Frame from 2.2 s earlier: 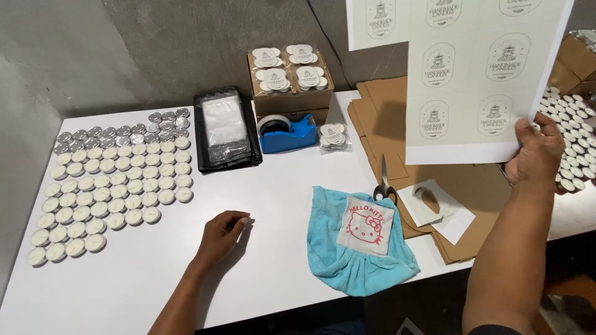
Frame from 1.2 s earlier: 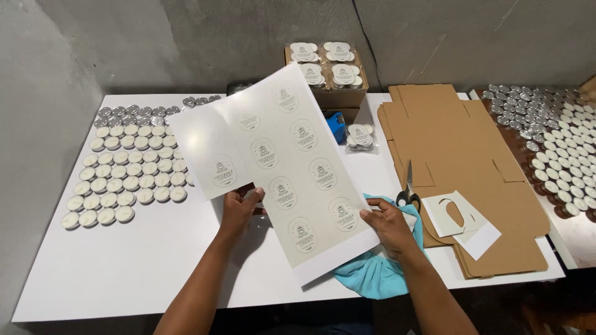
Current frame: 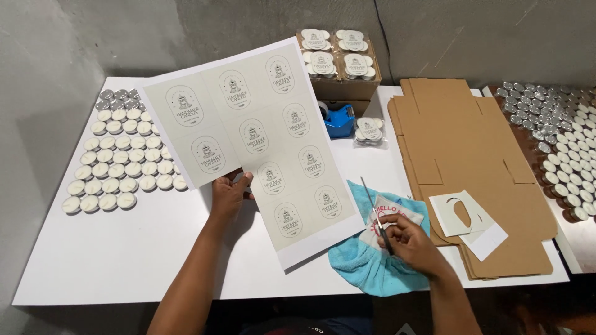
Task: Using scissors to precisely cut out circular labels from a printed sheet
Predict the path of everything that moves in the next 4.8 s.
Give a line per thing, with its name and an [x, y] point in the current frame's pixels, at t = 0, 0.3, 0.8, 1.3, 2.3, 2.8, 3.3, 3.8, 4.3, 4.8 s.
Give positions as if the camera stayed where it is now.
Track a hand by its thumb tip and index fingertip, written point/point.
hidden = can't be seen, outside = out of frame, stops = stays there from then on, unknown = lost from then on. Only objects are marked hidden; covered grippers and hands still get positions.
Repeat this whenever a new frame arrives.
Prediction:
printed label sheet: [258, 146] [250, 130] [241, 96] [239, 86] [242, 81] [243, 80] [243, 80] [244, 80] [253, 85] [254, 86]
black-handled scissors: [377, 218] [355, 236] [335, 227] [325, 208] [325, 199] [325, 198] [326, 198] stops
left hand: [251, 173]/[250, 169] [244, 158]/[242, 160] [235, 124]/[234, 123] [233, 117]/[229, 115] [237, 112]/[234, 108] [237, 114]/[235, 110] [238, 114]/[236, 110] [239, 114]/[237, 110] [245, 117]/[247, 118] [247, 122]/[249, 123]
right hand: [380, 240]/[377, 226] [363, 256]/[355, 244] [340, 246]/[334, 238] [331, 229]/[322, 211] [330, 217]/[323, 203] [331, 217]/[324, 204] [329, 216]/[324, 203] [328, 217]/[325, 204] [328, 216]/[324, 203] [330, 211]/[326, 200]

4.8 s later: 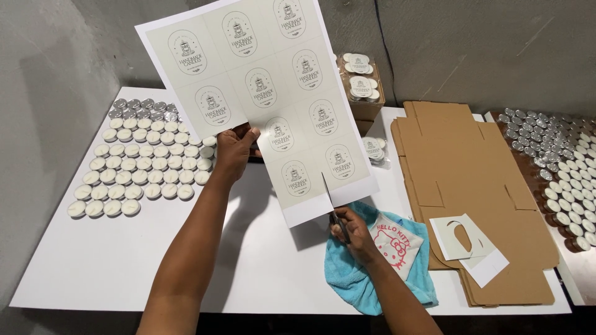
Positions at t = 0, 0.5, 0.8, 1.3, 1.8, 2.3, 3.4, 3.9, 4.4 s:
printed label sheet: [266, 100] [266, 99] [271, 104] [274, 104] [277, 108] [279, 109] [282, 109] [277, 118] [278, 171]
black-handled scissors: [333, 208] [331, 209] [333, 209] [336, 208] [335, 208] [338, 207] [336, 206] [343, 206] [370, 237]
left hand: [257, 133]/[259, 134] [256, 133]/[257, 134] [262, 135]/[263, 136] [265, 134]/[265, 135] [266, 139]/[267, 141] [270, 140]/[271, 141] [271, 142]/[272, 140] [252, 159]/[252, 139] [172, 112]/[215, 109]
right hand: [334, 225]/[330, 214] [330, 227]/[329, 214] [333, 226]/[332, 217] [332, 222]/[334, 215] [333, 225]/[336, 222] [337, 224]/[341, 220] [334, 223]/[339, 217] [341, 225]/[347, 224] [368, 235]/[366, 226]

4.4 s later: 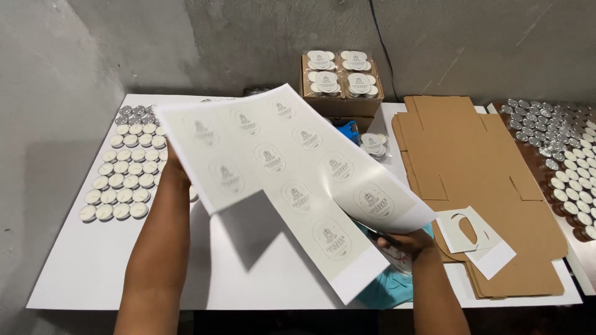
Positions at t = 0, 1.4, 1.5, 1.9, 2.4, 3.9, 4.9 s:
printed label sheet: [279, 169] [265, 151] [270, 154] [276, 159] [277, 158] [284, 162] [284, 162]
black-handled scissors: [372, 232] [331, 190] [333, 188] [339, 186] [340, 186] [345, 183] [344, 182]
left hand: [174, 115]/[215, 111] [194, 174]/[192, 160] [198, 176]/[196, 162] [206, 180]/[204, 166] [208, 178]/[207, 165] [219, 182]/[219, 167] [216, 184]/[218, 171]
right hand: [370, 230]/[368, 222] [331, 210]/[326, 198] [331, 206]/[326, 195] [336, 204]/[332, 193] [336, 204]/[332, 193] [341, 200]/[336, 190] [335, 201]/[334, 189]

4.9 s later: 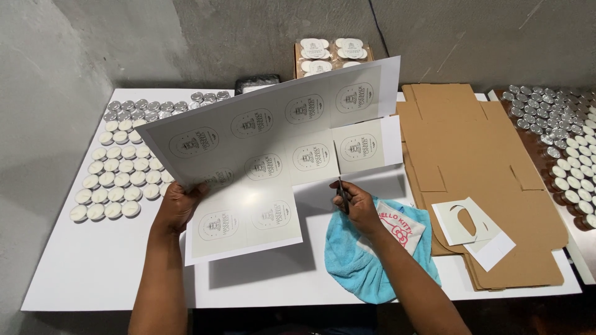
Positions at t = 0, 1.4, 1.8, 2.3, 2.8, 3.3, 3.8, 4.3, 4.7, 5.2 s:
printed label sheet: [277, 159] [284, 167] [284, 168] [280, 169] [256, 155] [257, 160] [264, 165] [279, 189] [277, 194] [313, 111]
black-handled scissors: [340, 178] [346, 185] [345, 186] [343, 186] [345, 188] [344, 191] [347, 196] stops
left hand: [208, 183]/[209, 171] [213, 191]/[216, 179] [212, 189]/[215, 181] [209, 190]/[212, 182] [194, 183]/[196, 173] [195, 183]/[196, 172] [197, 187]/[197, 174] [214, 195]/[218, 183] [211, 196]/[214, 181] [149, 178]/[197, 168]
right hand: [331, 197]/[330, 185] [334, 195]/[337, 182] [333, 196]/[337, 183] [333, 196]/[336, 187] [347, 207]/[349, 197] [350, 203]/[350, 196] [419, 128]/[406, 119] [332, 136]/[327, 119] [323, 144]/[320, 141] [386, 110]/[389, 105]

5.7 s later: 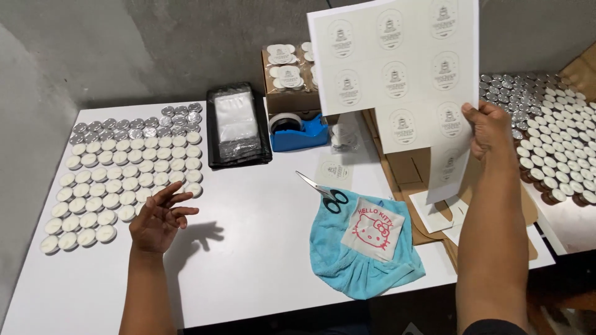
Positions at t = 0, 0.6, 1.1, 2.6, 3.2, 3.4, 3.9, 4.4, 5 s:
printed label sheet: [402, 84] [433, 143] stops
black-handled scissors: [323, 192] [323, 192] [323, 192] [323, 192] [323, 192] [318, 192] [316, 194] [315, 184] [282, 209]
single printed label piece: [335, 171] [335, 171] [335, 171] [313, 147] [259, 193] [254, 193] [246, 186] [242, 184] [236, 175]
left hand: [152, 199]/[180, 184] [216, 209]/[226, 200] [273, 189]/[273, 186] [238, 203]/[240, 197] [247, 193]/[248, 193] [244, 194]/[245, 195] [240, 197]/[236, 192] [247, 200]/[240, 190] [244, 192]/[236, 183]
right hand: [460, 107]/[463, 101] [484, 154]/[490, 153] [474, 165]/[472, 157] [346, 154]/[351, 148] [297, 199]/[302, 194] [331, 193]/[331, 190] [330, 205]/[330, 188] [326, 204]/[323, 185] [290, 223]/[287, 214]

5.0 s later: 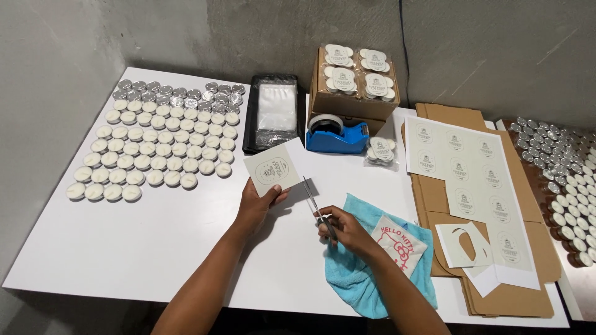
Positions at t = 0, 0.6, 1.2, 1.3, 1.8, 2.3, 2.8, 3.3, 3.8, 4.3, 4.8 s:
single printed label piece: [278, 167] [293, 175] [291, 174] [291, 175] [301, 180] [300, 182] [306, 186] stops
left hand: [279, 185]/[271, 173] [291, 195]/[282, 183] [293, 195]/[284, 184] [293, 194]/[284, 183] [301, 200]/[292, 188] [300, 200]/[291, 189] [305, 205]/[297, 194] [304, 206]/[297, 193] [304, 206]/[297, 194] [304, 208]/[298, 195] [301, 210]/[297, 196]
right hand: [318, 226]/[314, 215] [316, 223]/[312, 212] [313, 223]/[313, 212] [313, 224]/[314, 212] [318, 220]/[329, 202] [316, 223]/[323, 200] stops

